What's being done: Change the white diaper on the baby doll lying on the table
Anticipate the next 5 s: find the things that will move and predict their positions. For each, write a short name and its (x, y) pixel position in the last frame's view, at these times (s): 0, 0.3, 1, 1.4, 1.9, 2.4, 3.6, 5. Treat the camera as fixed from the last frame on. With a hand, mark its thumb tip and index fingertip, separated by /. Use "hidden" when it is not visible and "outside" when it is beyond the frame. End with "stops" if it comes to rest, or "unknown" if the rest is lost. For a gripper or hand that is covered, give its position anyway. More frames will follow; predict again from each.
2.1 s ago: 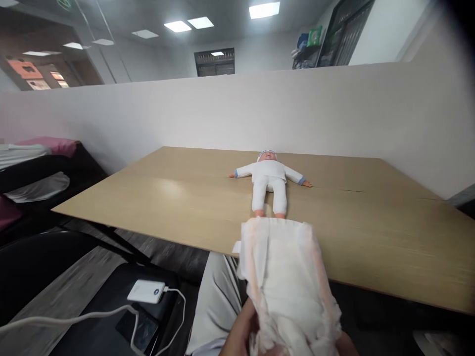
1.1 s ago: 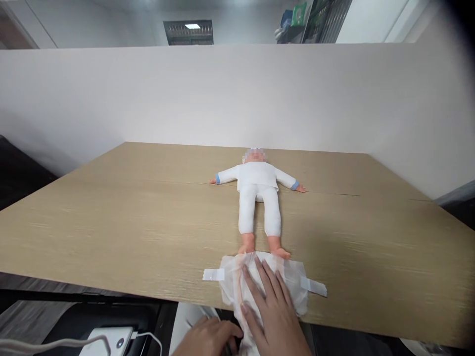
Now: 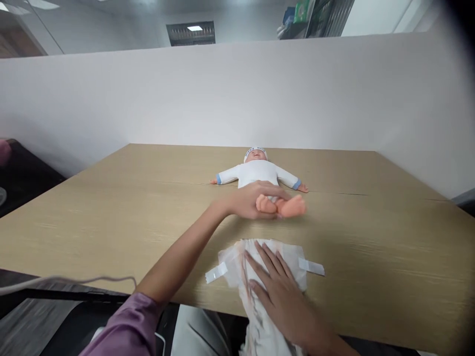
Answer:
baby doll in white outfit: (258, 180) (253, 168) (251, 166) (258, 181) (256, 188) (260, 196) stops
white diaper: (266, 302) (260, 261) (254, 223) (257, 224) (257, 224) (257, 225) (260, 203) (259, 208)
left hand: (281, 216)/(294, 208) (278, 184)/(286, 173) (276, 189)/(281, 175) (257, 225)/(268, 204) (222, 231)/(245, 224) (246, 249)/(249, 227) (248, 181)/(247, 193) (282, 202)/(275, 188)
right hand: (253, 279)/(244, 253) (246, 223)/(243, 209) (263, 202)/(259, 196) (282, 217)/(273, 199) (294, 231)/(278, 229) (284, 238)/(275, 227) unknown

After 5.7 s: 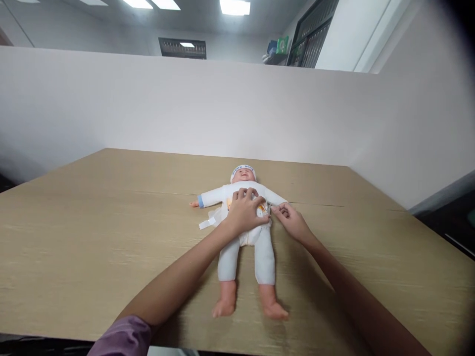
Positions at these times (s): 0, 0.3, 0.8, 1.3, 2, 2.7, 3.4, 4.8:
left hand: (269, 218)/(265, 203) (268, 221)/(265, 204) (270, 222)/(270, 209) (270, 222)/(275, 199) (267, 222)/(268, 191) (214, 215)/(209, 214) (222, 198)/(215, 210) (246, 248)/(236, 246)
right hand: (272, 207)/(278, 214) (267, 213)/(270, 220) (280, 210)/(284, 219) (274, 207)/(276, 217) (265, 215)/(264, 211) (259, 208)/(253, 202) (226, 213)/(230, 198) (253, 246)/(259, 250)

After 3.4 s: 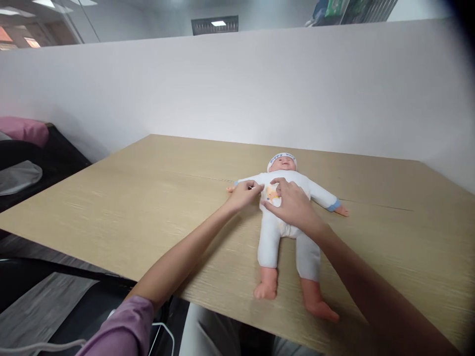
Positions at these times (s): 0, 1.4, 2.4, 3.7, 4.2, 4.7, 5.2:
white diaper: (284, 211) (291, 215) (292, 212) (292, 216) stops
left hand: (266, 184)/(257, 196) (290, 238)/(278, 234) (288, 231)/(278, 233) (284, 219)/(280, 222) (285, 221)/(275, 230) (286, 221)/(281, 227) (281, 214)/(276, 224)
right hand: (267, 200)/(271, 185) (297, 237)/(304, 242) (297, 237)/(299, 239) (304, 231)/(309, 231) (301, 230)/(304, 239) (302, 230)/(303, 238) (305, 243)/(300, 233)

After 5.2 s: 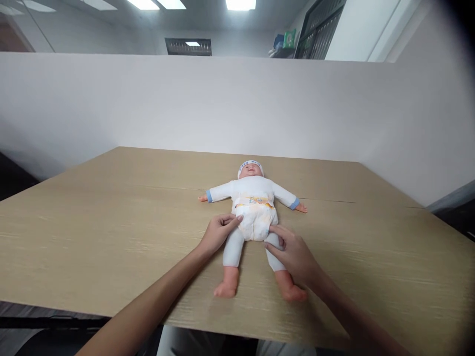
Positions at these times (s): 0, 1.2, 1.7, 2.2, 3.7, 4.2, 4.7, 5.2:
baby doll in white outfit: (253, 209) outside outside outside outside outside outside outside
white diaper: (255, 220) outside outside outside hidden hidden outside outside
left hand: (244, 217)/(242, 227) outside unknown
right hand: (267, 241)/(264, 233) (336, 330)/(315, 296) outside outside unknown

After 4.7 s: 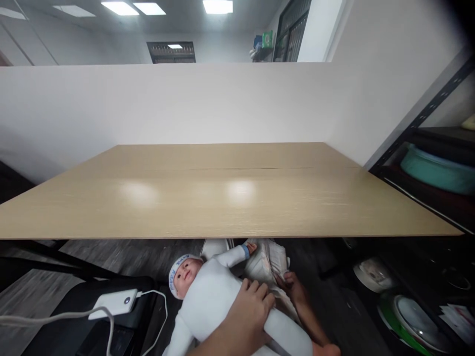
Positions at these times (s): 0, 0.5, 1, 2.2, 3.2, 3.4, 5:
baby doll in white outfit: (230, 314) (229, 316) (226, 316) (230, 317) (218, 308) (251, 306) (240, 202)
white diaper: (270, 269) (267, 265) (265, 265) (265, 265) (260, 257) hidden hidden
right hand: (276, 273)/(281, 280) (267, 261)/(270, 254) (261, 246)/(260, 241) (277, 253)/(274, 248) (235, 283)/(217, 264) (283, 270)/(272, 237) unknown

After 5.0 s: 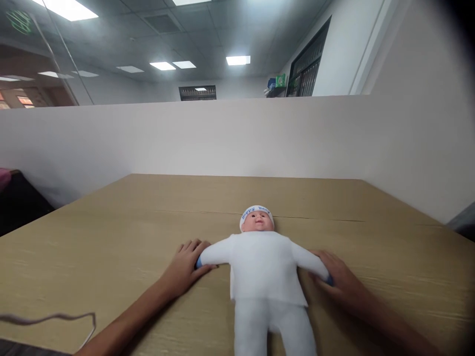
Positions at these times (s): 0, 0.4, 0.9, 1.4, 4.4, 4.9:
baby doll in white outfit: (267, 287) (256, 234) (256, 224) (257, 225) (257, 232) (257, 232)
left hand: (214, 264)/(213, 250) (220, 224)/(219, 211) (219, 219)/(218, 209) (220, 219)/(219, 208) unknown

